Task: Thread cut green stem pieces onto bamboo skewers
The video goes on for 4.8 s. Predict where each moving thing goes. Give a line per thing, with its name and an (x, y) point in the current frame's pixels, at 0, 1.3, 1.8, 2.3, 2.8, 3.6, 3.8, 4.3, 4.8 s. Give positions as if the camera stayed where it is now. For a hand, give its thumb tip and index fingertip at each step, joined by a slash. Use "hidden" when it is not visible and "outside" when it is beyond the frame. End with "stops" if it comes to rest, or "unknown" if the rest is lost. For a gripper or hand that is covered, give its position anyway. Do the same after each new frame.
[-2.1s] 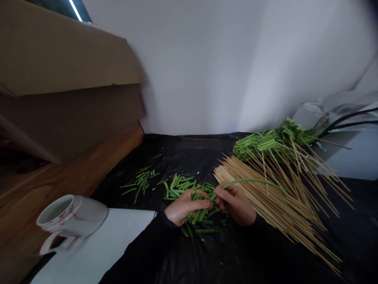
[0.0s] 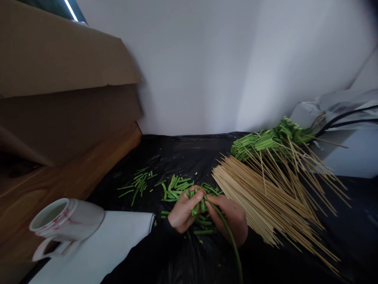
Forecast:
long green stem: (227, 226) (237, 207) (232, 182) (225, 183) (219, 184) (226, 202) (228, 203) (223, 185) (216, 191)
left hand: (204, 193)/(203, 196) (203, 192)/(203, 182) (203, 193)/(201, 195) (211, 206)/(206, 211) (213, 209)/(209, 211) (197, 183)/(196, 190) (189, 177)/(190, 184) (208, 197)/(204, 198) (212, 205)/(210, 208)
right hand: (209, 204)/(204, 200) (212, 192)/(211, 191) (219, 184)/(218, 183) (210, 196)/(211, 199) (210, 196)/(210, 198) (207, 196)/(206, 194) (207, 197)/(206, 196) (214, 188)/(214, 189) (210, 195)/(212, 201)

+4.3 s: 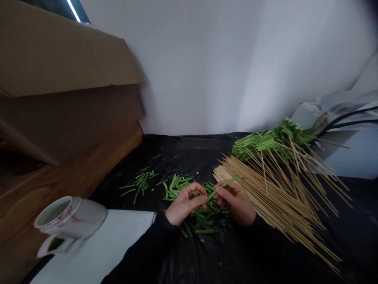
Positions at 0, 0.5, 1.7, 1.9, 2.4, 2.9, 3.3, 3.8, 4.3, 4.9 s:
long green stem: (224, 185) (218, 190) (215, 194) (212, 197) (215, 200) (213, 197) (211, 197) (204, 201) hidden hidden
left hand: (210, 196)/(206, 197) (214, 204)/(212, 207) (196, 179)/(199, 189) (210, 195)/(206, 203) (217, 206)/(210, 210) (211, 199)/(204, 204) (203, 186)/(202, 196) (186, 173)/(188, 181) (209, 196)/(211, 199) (186, 174)/(188, 173)
right hand: (216, 188)/(215, 189) (212, 194)/(214, 200) (210, 197)/(211, 198) (212, 197)/(212, 196) (214, 194)/(214, 196) (215, 191)/(217, 192) (215, 190)/(217, 194) (206, 203)/(208, 207) (207, 203)/(207, 202) (214, 191)/(213, 193)

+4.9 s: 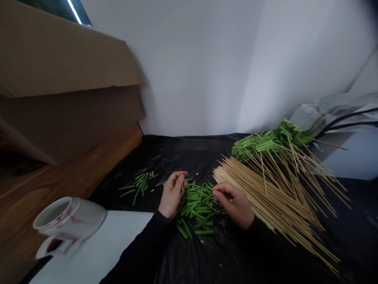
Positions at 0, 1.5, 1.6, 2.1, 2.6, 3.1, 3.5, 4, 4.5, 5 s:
bamboo skewer: hidden hidden hidden hidden (231, 188) (232, 182) (222, 187) (216, 192) stops
left hand: (186, 175)/(188, 174) (200, 192)/(205, 189) (200, 192)/(205, 190) (201, 193)/(206, 192) (199, 190)/(203, 188) (212, 216)/(213, 208) (212, 214)/(213, 213) (197, 183)/(197, 182) stops
right hand: (214, 192)/(213, 193) (226, 184)/(223, 186) (233, 181)/(232, 185) (227, 193)/(233, 195) (229, 189)/(231, 193) (231, 178)/(228, 182) (223, 188)/(216, 187) (222, 199)/(212, 191) stops

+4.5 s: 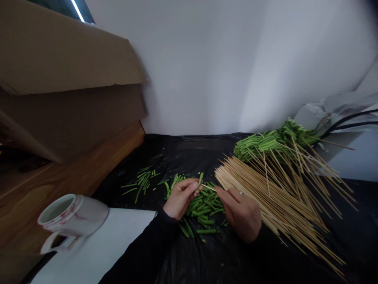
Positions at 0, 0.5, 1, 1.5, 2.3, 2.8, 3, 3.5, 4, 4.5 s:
bamboo skewer: (217, 191) (218, 191) (217, 194) (218, 195) (218, 197) stops
cut green stem piece: (200, 181) (201, 181) (202, 182) (205, 185) (206, 188) (207, 188) (207, 188) (208, 189) (208, 189) (213, 194)
left hand: (200, 183)/(201, 182) (201, 184)/(202, 182) (201, 185)/(204, 187) (205, 188)/(205, 187) (207, 191)/(207, 191) (208, 191)/(208, 192) (207, 191)/(208, 193) (207, 191)/(208, 194) (208, 193)/(209, 195) (214, 198)/(214, 201)
right hand: (224, 197)/(215, 188) (224, 197)/(215, 188) (221, 199)/(214, 195) (224, 199)/(216, 199) (222, 200)/(217, 203) (221, 200)/(218, 206) (221, 201)/(217, 205) (220, 201)/(215, 205) (219, 201)/(216, 209) (218, 201)/(215, 209)

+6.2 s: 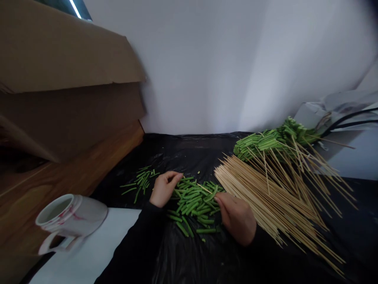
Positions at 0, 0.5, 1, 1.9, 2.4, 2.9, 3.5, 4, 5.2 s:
bamboo skewer: (216, 196) (216, 196) (221, 190) (221, 190) (216, 193) stops
cut green stem piece: hidden (175, 178) (176, 176) (191, 180) stops
left hand: (183, 175)/(184, 178) (175, 183)/(173, 183) (172, 180)/(175, 174) (191, 181)/(191, 183) (195, 183)/(196, 183) (194, 183)/(194, 181) (195, 187)/(192, 183) (193, 181)/(193, 179) (194, 183)/(197, 180)
right hand: (220, 200)/(213, 202) (219, 201)/(213, 202) (223, 194)/(218, 196) (224, 194)/(218, 194) (221, 198)/(212, 193) (221, 198)/(212, 193) (220, 202)/(211, 196) stops

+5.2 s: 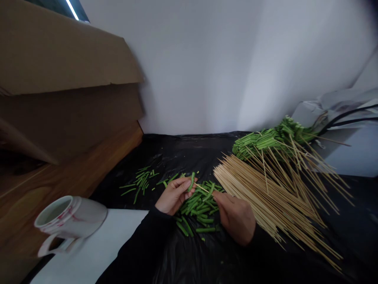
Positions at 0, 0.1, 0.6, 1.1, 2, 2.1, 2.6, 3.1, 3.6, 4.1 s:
left hand: (193, 182)/(196, 180) (194, 182)/(197, 180) (195, 183)/(197, 181) (195, 184)/(196, 181) (196, 185)/(196, 186) (197, 186)/(196, 187) (198, 187)/(198, 188) (197, 184)/(199, 183) (199, 185)/(199, 185) (200, 186)/(200, 186)
right hand: (219, 200)/(210, 196) (219, 200)/(210, 197) (218, 201)/(210, 197) (219, 200)/(211, 198) (220, 202)/(211, 200) (220, 202)/(212, 203) (219, 202)/(213, 206) stops

